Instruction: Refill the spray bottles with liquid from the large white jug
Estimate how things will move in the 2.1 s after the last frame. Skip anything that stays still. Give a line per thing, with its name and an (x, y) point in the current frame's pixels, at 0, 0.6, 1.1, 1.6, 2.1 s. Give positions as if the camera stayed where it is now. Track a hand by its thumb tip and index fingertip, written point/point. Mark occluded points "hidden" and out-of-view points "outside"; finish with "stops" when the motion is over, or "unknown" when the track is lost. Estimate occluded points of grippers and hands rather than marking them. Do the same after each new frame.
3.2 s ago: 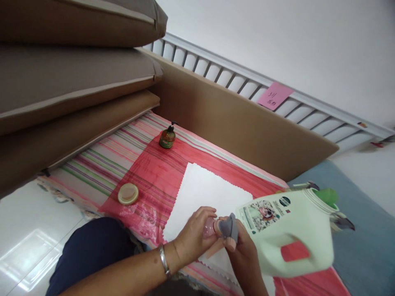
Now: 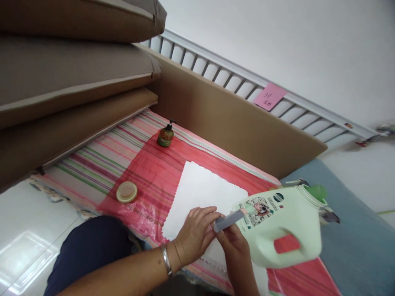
left hand: (215, 231)/(221, 215) (215, 231)/(216, 209) (214, 230)/(213, 207) (208, 234)/(201, 206) (193, 203)/(202, 203)
right hand: (215, 226)/(217, 215) (214, 224)/(215, 212) (212, 222)/(214, 212) (238, 220)/(233, 214) (248, 218)/(240, 203)

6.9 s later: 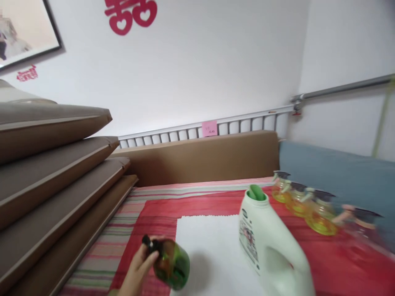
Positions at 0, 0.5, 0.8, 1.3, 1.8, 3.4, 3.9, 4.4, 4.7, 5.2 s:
dark green bottle: (172, 263) outside outside outside outside hidden outside outside outside outside
black pump head with tube: (150, 244) outside outside outside outside (152, 258) (154, 275) stops
left hand: (159, 249)/(160, 239) outside outside outside outside (157, 262)/(157, 260) outside/(197, 281) outside/(193, 272) outside/(199, 280) (207, 295)/(200, 277)

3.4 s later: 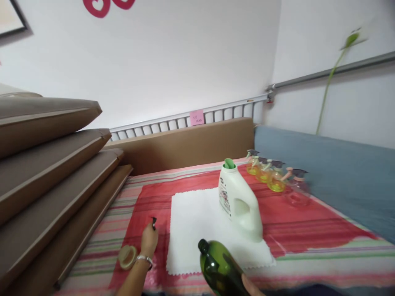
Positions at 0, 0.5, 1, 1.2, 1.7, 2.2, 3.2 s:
dark green bottle: hidden (210, 255) (189, 236) (191, 242) (192, 237) (195, 237) (197, 238)
black pump head with tube: (153, 224) (156, 235) stops
large white jug: (238, 201) (238, 201) (238, 201) (238, 201) (238, 199) (253, 231) (251, 230)
left hand: (157, 226)/(157, 225) (196, 252)/(187, 227) (196, 246)/(184, 223) (196, 246)/(189, 228) (195, 234)/(190, 226) (200, 235)/(196, 226) (202, 238)/(198, 227)

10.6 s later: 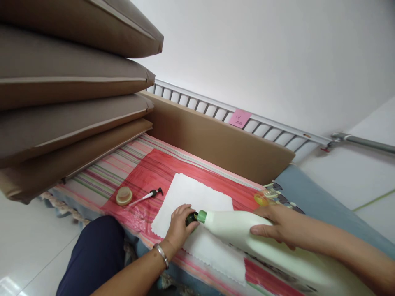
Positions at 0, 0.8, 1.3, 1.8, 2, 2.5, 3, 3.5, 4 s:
large white jug: (268, 243) (268, 242) (267, 242) (268, 242) (268, 243) (270, 244) (269, 250) (257, 247) (245, 196)
left hand: (197, 223)/(197, 212) (197, 222)/(196, 212) (197, 222)/(196, 212) (197, 222)/(196, 211) (198, 222)/(197, 212) (197, 221)/(196, 212) (194, 219)/(193, 209) (188, 214)/(189, 206) (190, 215)/(188, 206)
right hand: (250, 228)/(258, 234) (248, 227)/(257, 233) (249, 227)/(255, 231) (248, 225)/(255, 229) (248, 225)/(256, 230) (248, 227)/(256, 229) (246, 230)/(252, 235) (269, 226)/(272, 239) (250, 201)/(251, 207)

